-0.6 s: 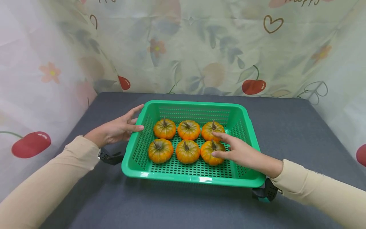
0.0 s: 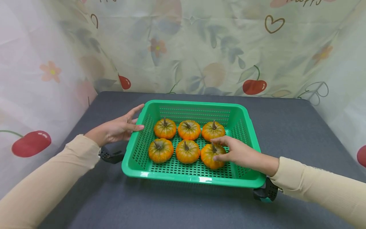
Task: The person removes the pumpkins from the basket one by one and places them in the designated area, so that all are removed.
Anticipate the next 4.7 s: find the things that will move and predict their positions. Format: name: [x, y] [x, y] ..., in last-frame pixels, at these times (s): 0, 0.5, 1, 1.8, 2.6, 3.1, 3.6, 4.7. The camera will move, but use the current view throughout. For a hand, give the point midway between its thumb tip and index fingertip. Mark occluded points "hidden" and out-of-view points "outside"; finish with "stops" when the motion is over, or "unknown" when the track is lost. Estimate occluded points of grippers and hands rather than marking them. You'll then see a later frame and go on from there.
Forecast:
small orange pumpkin: [213, 156] [213, 164] [213, 164] [216, 157] [232, 142] [249, 127] [267, 122] [273, 127]
right hand: [210, 147] [208, 160] [208, 162] [210, 154] [226, 139] [245, 124] [264, 119] [268, 121]

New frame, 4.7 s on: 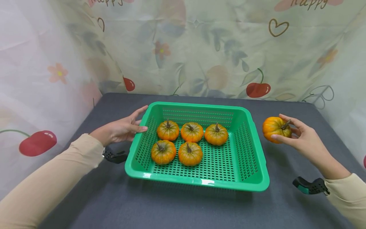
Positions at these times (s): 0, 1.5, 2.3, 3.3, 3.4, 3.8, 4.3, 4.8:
small orange pumpkin: [277, 130] [269, 136] stops
right hand: [272, 124] [263, 129] [263, 129] [267, 127] [269, 125] [278, 116] [281, 107] [264, 105]

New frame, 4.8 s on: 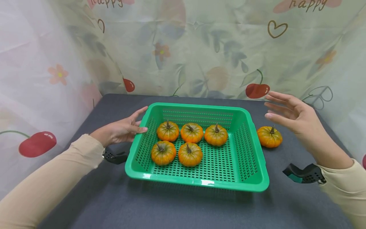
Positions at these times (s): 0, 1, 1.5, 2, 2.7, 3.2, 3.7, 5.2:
small orange pumpkin: [190, 155] [190, 155] [190, 155] [190, 155] [190, 157] [191, 159] [192, 160] [208, 142]
right hand: [264, 106] [211, 120] [195, 135] [189, 144] [187, 153] [187, 158] [188, 158] [204, 142]

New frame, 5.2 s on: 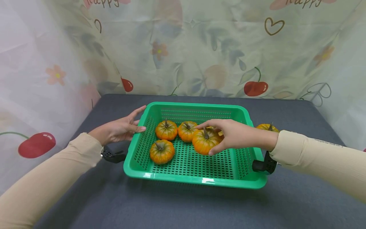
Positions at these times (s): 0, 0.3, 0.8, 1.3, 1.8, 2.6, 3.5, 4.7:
small orange pumpkin: [206, 141] [217, 138] [233, 128] [251, 115] [271, 109] [298, 112] [299, 128] [292, 136]
right hand: [201, 141] [212, 138] [228, 127] [247, 114] [265, 106] [290, 107] [293, 123] [286, 129]

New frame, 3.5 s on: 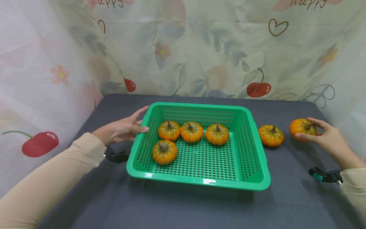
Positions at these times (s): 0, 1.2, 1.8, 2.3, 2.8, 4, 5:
small orange pumpkin: [303, 130] [295, 137] stops
right hand: [297, 124] [289, 131] [288, 131] [289, 130] [295, 126] [275, 88] [195, 114]

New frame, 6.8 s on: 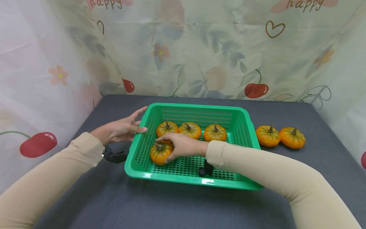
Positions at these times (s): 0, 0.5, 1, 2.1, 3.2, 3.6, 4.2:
small orange pumpkin: [162, 153] [161, 155] [163, 151] [191, 116] [262, 95] [290, 94] [311, 109]
right hand: [161, 150] [160, 152] [161, 149] [188, 114] [255, 93] [282, 92] [304, 104]

